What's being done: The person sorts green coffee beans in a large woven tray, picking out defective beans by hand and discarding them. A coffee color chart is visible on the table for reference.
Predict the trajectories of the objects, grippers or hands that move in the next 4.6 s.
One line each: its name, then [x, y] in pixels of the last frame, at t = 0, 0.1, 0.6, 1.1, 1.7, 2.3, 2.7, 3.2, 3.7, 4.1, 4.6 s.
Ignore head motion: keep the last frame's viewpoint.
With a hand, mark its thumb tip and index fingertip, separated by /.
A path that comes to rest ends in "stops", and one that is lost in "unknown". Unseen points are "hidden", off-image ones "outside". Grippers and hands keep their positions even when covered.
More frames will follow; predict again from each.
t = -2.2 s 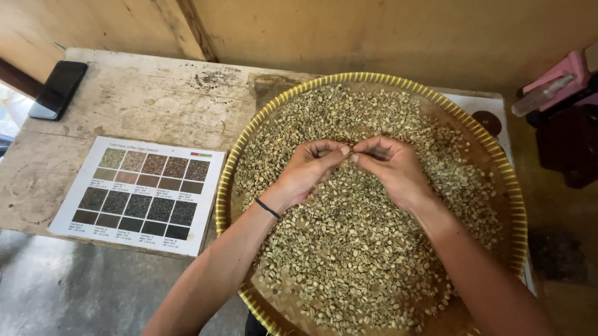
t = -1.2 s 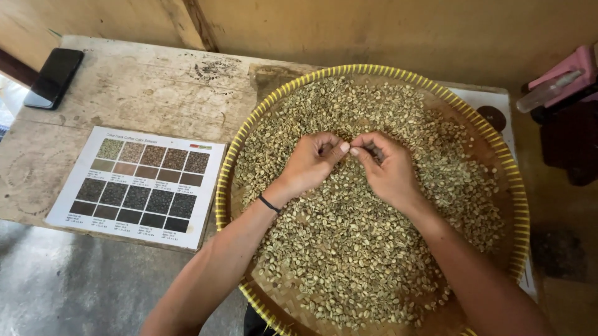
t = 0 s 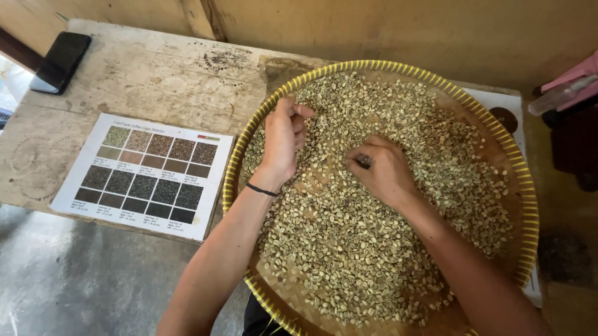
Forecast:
small bunch of dark defective coffee beans: hidden hidden [329, 151] hidden hidden hidden [315, 137] [339, 153] [342, 156] [339, 153] hidden
left hand: [293, 98]/[311, 115] [297, 101]/[315, 116] [330, 113]/[350, 132] [292, 97]/[290, 119] [299, 101]/[302, 122] [308, 105]/[311, 125] [313, 109]/[324, 122] [328, 114]/[360, 136] [328, 117]/[362, 139] [330, 119]/[362, 136] [346, 121]/[331, 140]
right hand: [349, 164]/[350, 160] [349, 163]/[350, 161] [353, 144]/[350, 142] [333, 161]/[333, 157] [326, 164]/[327, 160] [330, 165]/[330, 165] [339, 156]/[336, 153] [349, 155]/[351, 145] [360, 148]/[354, 144] [364, 142]/[359, 137] [378, 137]/[375, 140]

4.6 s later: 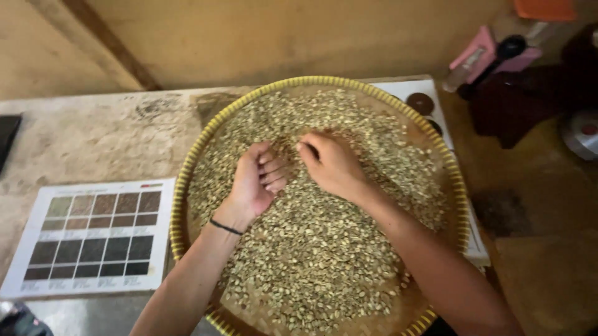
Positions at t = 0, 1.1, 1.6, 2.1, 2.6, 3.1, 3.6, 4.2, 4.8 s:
left hand: [270, 141]/[261, 162] [427, 148]/[440, 128] [427, 169]/[457, 131] [488, 203]/[536, 179] [467, 214]/[506, 195] [364, 189]/[377, 161] [268, 211]/[238, 179] [282, 214]/[258, 182] [254, 183]/[241, 154]
right hand: [301, 149]/[300, 153] [424, 130]/[401, 125] [427, 149]/[403, 145] [505, 172]/[500, 191] [596, 160]/[556, 182] [564, 197]/[547, 166] [368, 153]/[379, 128] [291, 214]/[286, 178] [365, 211]/[364, 183]

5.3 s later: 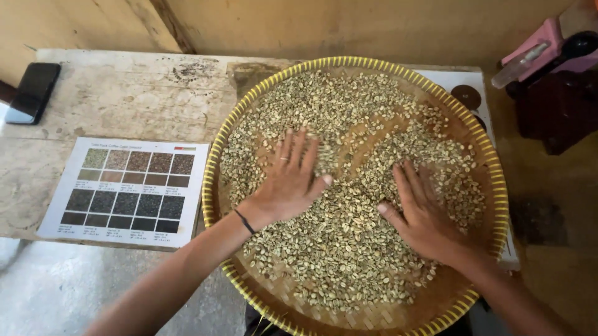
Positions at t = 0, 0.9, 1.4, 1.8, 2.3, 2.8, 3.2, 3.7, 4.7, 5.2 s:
left hand: [332, 177]/[318, 141] [295, 151]/[328, 126] [290, 144]/[317, 122] [299, 136]/[317, 113] [305, 146]/[327, 121] [317, 166]/[326, 160] [317, 167]/[321, 161] [332, 163]/[332, 154] [352, 177]/[355, 137] [351, 174]/[360, 142]
right hand: [379, 206]/[394, 166] [380, 272]/[363, 269] [343, 190]/[333, 193] [357, 129]/[347, 118] [390, 109]/[379, 102] [340, 166]/[335, 159] [334, 173]/[331, 164] [339, 160]/[337, 159] outside outside

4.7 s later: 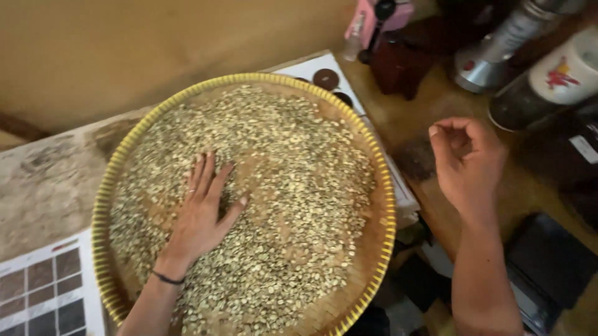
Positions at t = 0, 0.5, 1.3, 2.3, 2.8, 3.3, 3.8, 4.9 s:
left hand: [244, 199]/[231, 161] [239, 198]/[235, 164] [186, 183]/[187, 165] [175, 187]/[183, 172] [183, 190]/[188, 177] [220, 203]/[220, 198] [214, 194]/[214, 190] [160, 180]/[162, 174]
right hand: [436, 129]/[436, 129] [459, 128]/[457, 128] [276, 254]/[238, 236] [224, 181]/[200, 168] [250, 138]/[241, 134] [238, 165]/[229, 164] [253, 155]/[245, 154] [221, 205]/[202, 212]

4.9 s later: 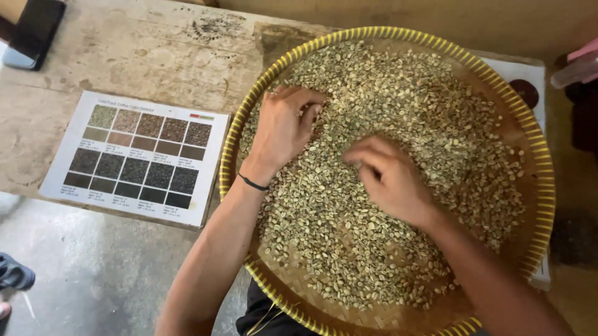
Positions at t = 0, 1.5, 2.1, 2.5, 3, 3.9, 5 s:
left hand: [320, 108]/[326, 104] [343, 131]/[338, 127] [345, 134]/[341, 128] [348, 134]/[341, 130] [347, 134]/[342, 130] [346, 134]/[341, 130] [352, 143]/[354, 139]
right hand: [363, 165]/[342, 162] [338, 187]/[336, 183] [340, 190]/[342, 189] [343, 186]/[342, 186] [348, 199]/[344, 201] [339, 203]/[339, 201] [375, 151]/[369, 146]

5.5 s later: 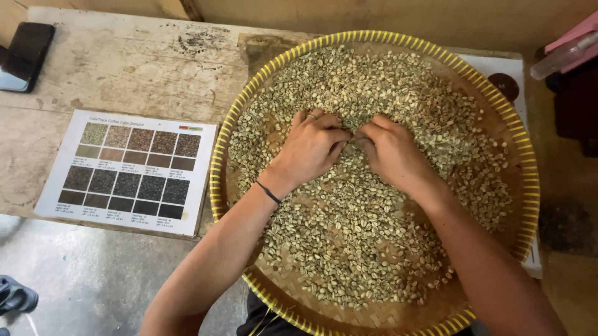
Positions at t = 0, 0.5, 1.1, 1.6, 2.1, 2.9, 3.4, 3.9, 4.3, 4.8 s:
left hand: [344, 147]/[344, 146] [345, 150]/[341, 149] [343, 138]/[341, 138] [349, 124]/[353, 128] [357, 127]/[358, 130] [355, 128]/[355, 131] [359, 129]/[357, 134] [365, 140]/[359, 148] [365, 139]/[359, 149] [357, 129]/[354, 134]
right hand: [364, 143]/[361, 139] [361, 151]/[358, 149] [362, 148]/[357, 143] [365, 128]/[362, 125] [361, 130]/[357, 127] [364, 136]/[353, 130] [364, 131]/[358, 128] [359, 144]/[358, 136] [360, 144]/[358, 135] [401, 132]/[395, 124]

